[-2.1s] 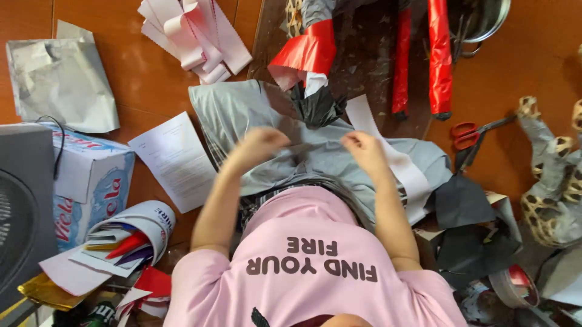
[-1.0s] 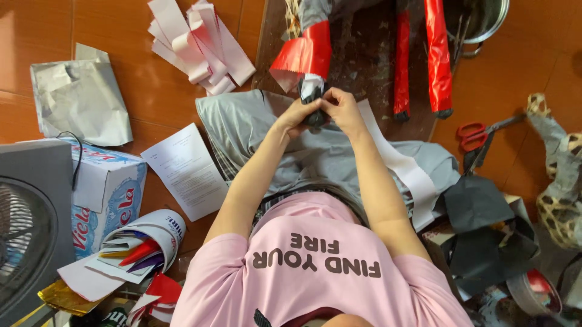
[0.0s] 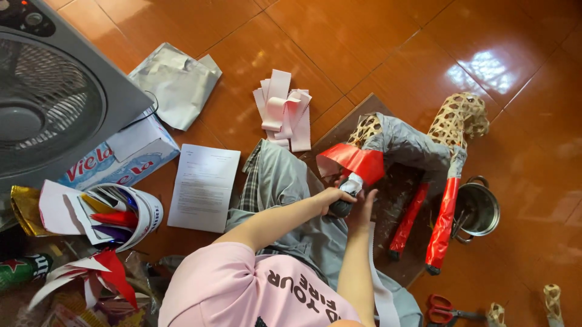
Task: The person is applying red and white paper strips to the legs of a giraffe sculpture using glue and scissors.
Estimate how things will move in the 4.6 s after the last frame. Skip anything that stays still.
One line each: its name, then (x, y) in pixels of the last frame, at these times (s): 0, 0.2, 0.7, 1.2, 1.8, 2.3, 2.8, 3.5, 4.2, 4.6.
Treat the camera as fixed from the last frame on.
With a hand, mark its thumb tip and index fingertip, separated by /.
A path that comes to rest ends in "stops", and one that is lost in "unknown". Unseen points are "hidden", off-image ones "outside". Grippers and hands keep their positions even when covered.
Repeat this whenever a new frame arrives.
long red paper strip: (353, 162) (366, 161) (360, 149) (369, 156) (358, 185) (373, 198) (388, 199) (378, 203) (366, 214) (368, 206)
left hand: (356, 198)/(353, 199) (355, 203)/(351, 202) (358, 201)/(353, 200) (359, 202)/(355, 200) (351, 187)/(351, 173) (334, 173)/(335, 169) (350, 184)/(348, 181) (374, 201)/(379, 207) (327, 188)/(329, 196) (335, 191)/(337, 190)
right hand: (374, 185)/(347, 178) (388, 183)/(368, 169) (404, 162)/(393, 177) (398, 169)/(391, 160) (388, 217)/(381, 208) (413, 234)/(408, 224) (422, 232)/(414, 214) (413, 222)/(381, 202) (368, 213)/(373, 212) (364, 207)/(370, 205)

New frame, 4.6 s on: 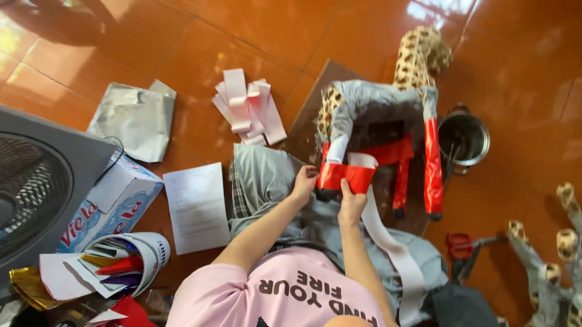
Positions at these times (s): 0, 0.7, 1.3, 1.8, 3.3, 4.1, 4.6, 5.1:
woven giraffe sculpture with red legs: (384, 109) (363, 133) (352, 130) (360, 124) (354, 123) (372, 107) (399, 123) (408, 126)
long red paper strip: (353, 174) (363, 183) (362, 181) (366, 172) (386, 144) (383, 183) (366, 195) (333, 179)
crumpled black paper hoof: (326, 194) (332, 202) hidden hidden hidden (325, 204) (322, 208) (321, 202)
left hand: (316, 173)/(318, 171) (342, 181)/(342, 173) (348, 191)/(348, 175) (331, 170)/(347, 181) (392, 174)/(413, 160) (342, 191)/(341, 178) (335, 192)/(333, 179) (328, 179)/(311, 152)
right hand: (343, 179)/(349, 174) (351, 187)/(358, 181) (341, 185)/(353, 171) (336, 175)/(359, 166) (336, 181)/(347, 169) (419, 185)/(419, 186) (328, 174)/(342, 169) (323, 166)/(321, 164)

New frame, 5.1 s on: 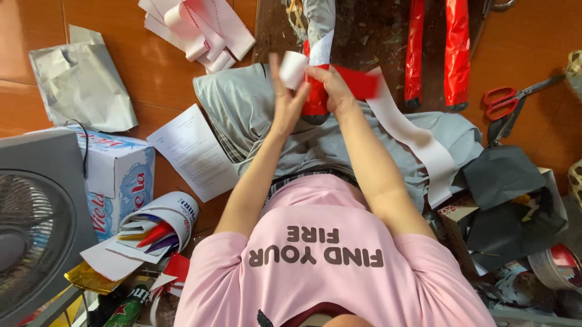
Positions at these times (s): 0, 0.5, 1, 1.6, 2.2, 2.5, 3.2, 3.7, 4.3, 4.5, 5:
woven giraffe sculpture with red legs: (387, 9) outside outside outside outside outside outside outside outside outside outside
long red paper strip: (323, 84) outside (343, 71) (322, 79) (304, 72) (312, 97) (342, 51) (328, 55) (322, 73) (322, 73) (315, 63)
left hand: (315, 89)/(284, 56) (342, 8)/outside (331, 79)/(311, 51) (338, 86)/(321, 54) (287, 50)/(245, 25) (328, 11)/outside (330, 62)/(335, 51) (339, 57)/(331, 45) (303, 28)/(302, 21) (294, 12)/(305, 13) (289, 1)/outside
right hand: (307, 69)/(304, 67) (304, 89)/(315, 69) (346, 72)/(344, 68) (318, 46)/(312, 58) (318, 38)/(311, 47) (312, 58)/(321, 29) (358, 41)/(362, 24) (386, 28)/(395, 18) (337, 9)/(315, 27) (337, 5)/(315, 13) outside

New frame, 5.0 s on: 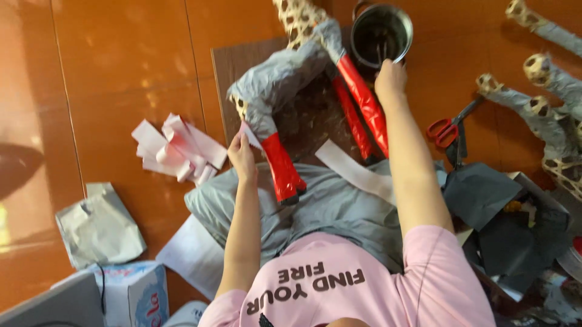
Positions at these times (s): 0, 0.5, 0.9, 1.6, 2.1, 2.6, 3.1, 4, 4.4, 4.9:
woven giraffe sculpture with red legs: (296, 77) (296, 77) (296, 77) (296, 77) (296, 77) (296, 77) (296, 77) (288, 87) (293, 88) (291, 92)
long red paper strip: (277, 163) (274, 164) (271, 170) (269, 172) (269, 168) (271, 168) (268, 167) (277, 178) (276, 162) (277, 169)
glue brush: (384, 53) (385, 47) (363, 78) (308, 121) (263, 157) (269, 164) (301, 140) (363, 92) stops
left hand: (244, 132)/(248, 127) (241, 134)/(241, 126) (239, 134)/(240, 124) (237, 142)/(238, 130) (235, 142)/(247, 129) (243, 142)/(247, 129) (232, 142)/(249, 127) (258, 135)/(253, 122) (255, 137)/(251, 125) (282, 161)/(276, 154)
right hand: (377, 68)/(380, 66) (400, 71)/(400, 63) (375, 100)/(373, 91) (345, 113)/(333, 104) (292, 168)/(279, 160) (308, 179)/(294, 167) (367, 78)/(366, 72) (262, 125)/(273, 121) (273, 121)/(281, 114) (256, 124)/(279, 98)

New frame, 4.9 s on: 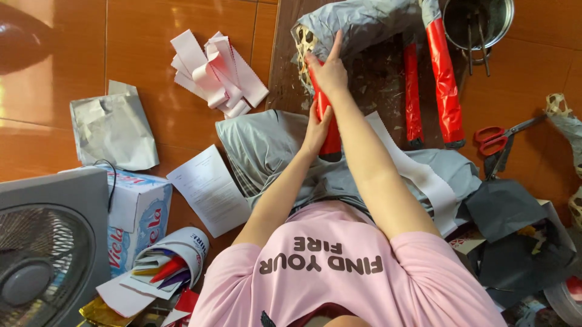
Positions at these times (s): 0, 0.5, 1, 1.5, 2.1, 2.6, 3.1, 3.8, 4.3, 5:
woven giraffe sculpture with red legs: (366, 27) (378, 10) outside (207, 11) (227, 62) stops
long red paper strip: (326, 114) (339, 75) (298, 71) (259, 83) (247, 83) stops
white-backed paper strip: (418, 173) (418, 173) (418, 173) (418, 173) (418, 173) (374, 180) (338, 161) (367, 186) (374, 184) (355, 170)
shorter torn white paper strip: hidden hidden hidden hidden hidden hidden hidden hidden (316, 164) (327, 150)
crumpled black paper hoof: (331, 156) (342, 134) (303, 152) (282, 152) (263, 136) stops
left hand: (327, 107)/(322, 97) (317, 109)/(305, 99) (259, 116)/(233, 85) (240, 128)/(223, 102) (260, 164)/(268, 157) (314, 195)/(312, 189) (288, 139)/(297, 127) (328, 163)/(325, 160) (320, 162)/(310, 159) (315, 142)/(324, 147)
right hand: (312, 56)/(346, 32) (332, 106)/(335, 86) (315, 107)/(301, 78) (275, 121)/(282, 78) (374, 148)/(381, 138) (361, 168)/(368, 155) (344, 157)/(344, 144) (332, 161)/(335, 160) (344, 142)/(347, 147) (276, 209)/(284, 198)

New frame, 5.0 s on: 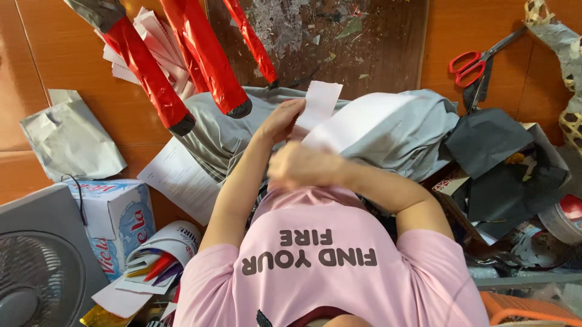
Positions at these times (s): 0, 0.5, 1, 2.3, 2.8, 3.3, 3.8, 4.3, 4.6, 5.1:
white-backed paper strip: (350, 123) (307, 120) (339, 13) (298, 20) (287, 20) (291, 53) (288, 10) stops
shorter torn white paper strip: (318, 104) (292, 67) (310, 104) (319, 103) (317, 104) (319, 110) (315, 80) (318, 71) (317, 66) (326, 78)
glue brush: outside outside outside (322, 1) (300, 17) (320, 102) (332, 62) (319, 31) outside outside
left hand: (304, 98)/(314, 102) (311, 103)/(305, 78) (314, 92)/(309, 62) (306, 81)/(301, 76) (305, 86)/(309, 80) (304, 85)/(314, 81) (309, 91)/(320, 89) (316, 110)/(325, 106) (314, 108)/(324, 102) (323, 85)/(326, 69)
right hand: (275, 179)/(281, 166) (284, 181)/(271, 168) outside (353, 16)/(347, 6) (328, 50)/(321, 33) (349, 137)/(341, 126) (362, 102)/(355, 87) (339, 57)/(331, 45) (362, 33)/(357, 17) (422, 21)/(408, 24)

